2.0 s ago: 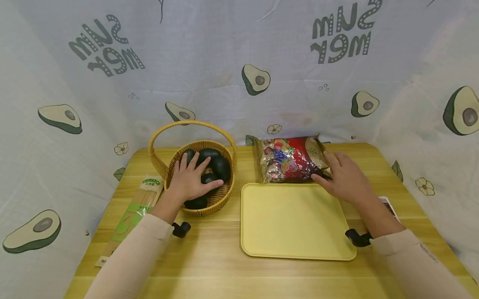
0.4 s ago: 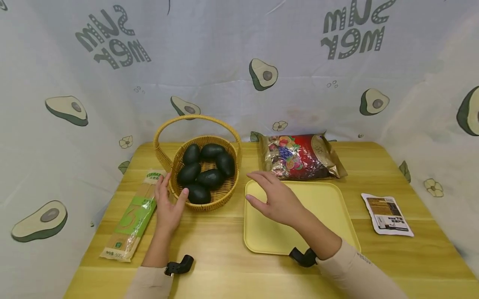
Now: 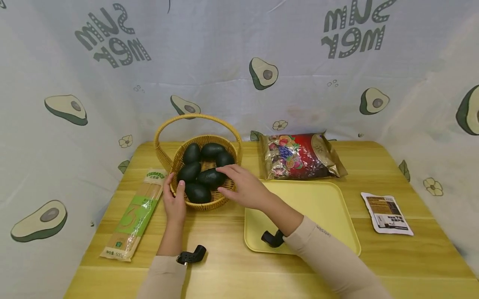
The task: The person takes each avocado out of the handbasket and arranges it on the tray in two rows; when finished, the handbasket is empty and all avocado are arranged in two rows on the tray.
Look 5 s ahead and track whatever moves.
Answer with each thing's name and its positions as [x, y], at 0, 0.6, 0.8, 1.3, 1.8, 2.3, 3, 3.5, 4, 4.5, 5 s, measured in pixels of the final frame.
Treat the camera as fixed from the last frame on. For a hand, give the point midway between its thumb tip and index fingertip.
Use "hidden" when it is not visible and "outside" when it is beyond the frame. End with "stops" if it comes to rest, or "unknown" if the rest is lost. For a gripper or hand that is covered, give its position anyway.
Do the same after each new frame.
dark green avocado: [211, 178] [207, 178] [206, 179] [206, 176] [209, 175] [222, 178] [250, 173] [257, 179] [256, 186] stops
right hand: [226, 181] [213, 178] [214, 179] [213, 176] [215, 175] [229, 179] [256, 168] [262, 172] [262, 177] stops

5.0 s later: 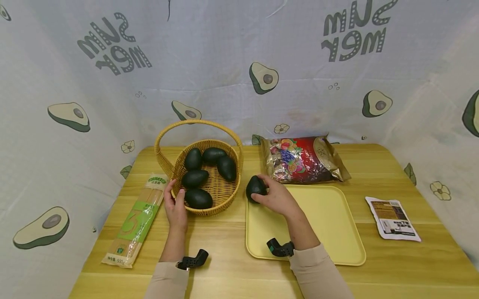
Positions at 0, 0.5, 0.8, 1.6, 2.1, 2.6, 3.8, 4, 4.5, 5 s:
dark green avocado: [198, 199] [198, 199] [198, 199] [199, 198] [197, 197] [202, 191] [255, 182] [267, 182] [292, 187] [297, 192]
right hand: [264, 185] [268, 180] [255, 180] [202, 195] [202, 199] [207, 193] [261, 177] [271, 176] [297, 177] [302, 184]

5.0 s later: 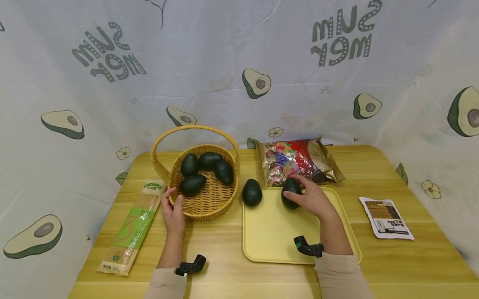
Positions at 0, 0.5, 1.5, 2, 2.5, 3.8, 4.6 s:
right hand: [297, 185] [297, 185] [300, 189] [300, 188] [301, 180] [198, 185] [195, 187]

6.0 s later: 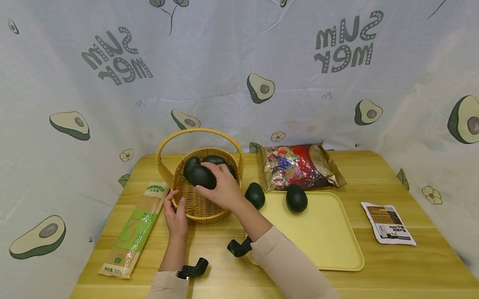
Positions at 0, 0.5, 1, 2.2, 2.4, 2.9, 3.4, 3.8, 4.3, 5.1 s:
dark green avocado: [203, 178] [219, 180] [242, 185] [303, 180] [316, 183] [336, 192] [337, 198] [334, 201] stops
right hand: [207, 176] [222, 180] [246, 183] [311, 175] [323, 175] [344, 184] [345, 191] [342, 192] stops

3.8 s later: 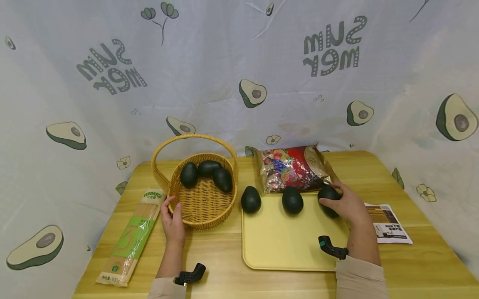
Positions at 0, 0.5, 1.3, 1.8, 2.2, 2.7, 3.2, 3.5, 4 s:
right hand: [336, 193] [335, 193] [334, 192] [336, 192] [337, 188] [311, 179] [263, 194] [238, 195] [213, 173]

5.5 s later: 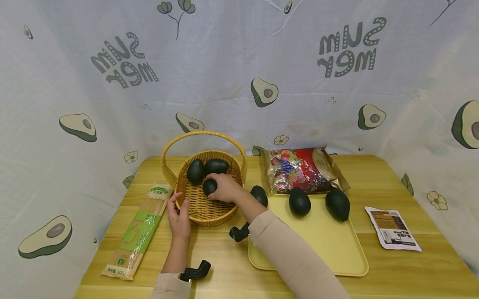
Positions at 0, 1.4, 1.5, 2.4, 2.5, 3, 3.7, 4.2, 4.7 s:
dark green avocado: [212, 188] [238, 192] [241, 195] [253, 220] [254, 225] [256, 239] [259, 243] stops
right hand: [214, 188] [242, 188] [245, 191] [258, 217] [258, 221] [261, 235] [265, 241] stops

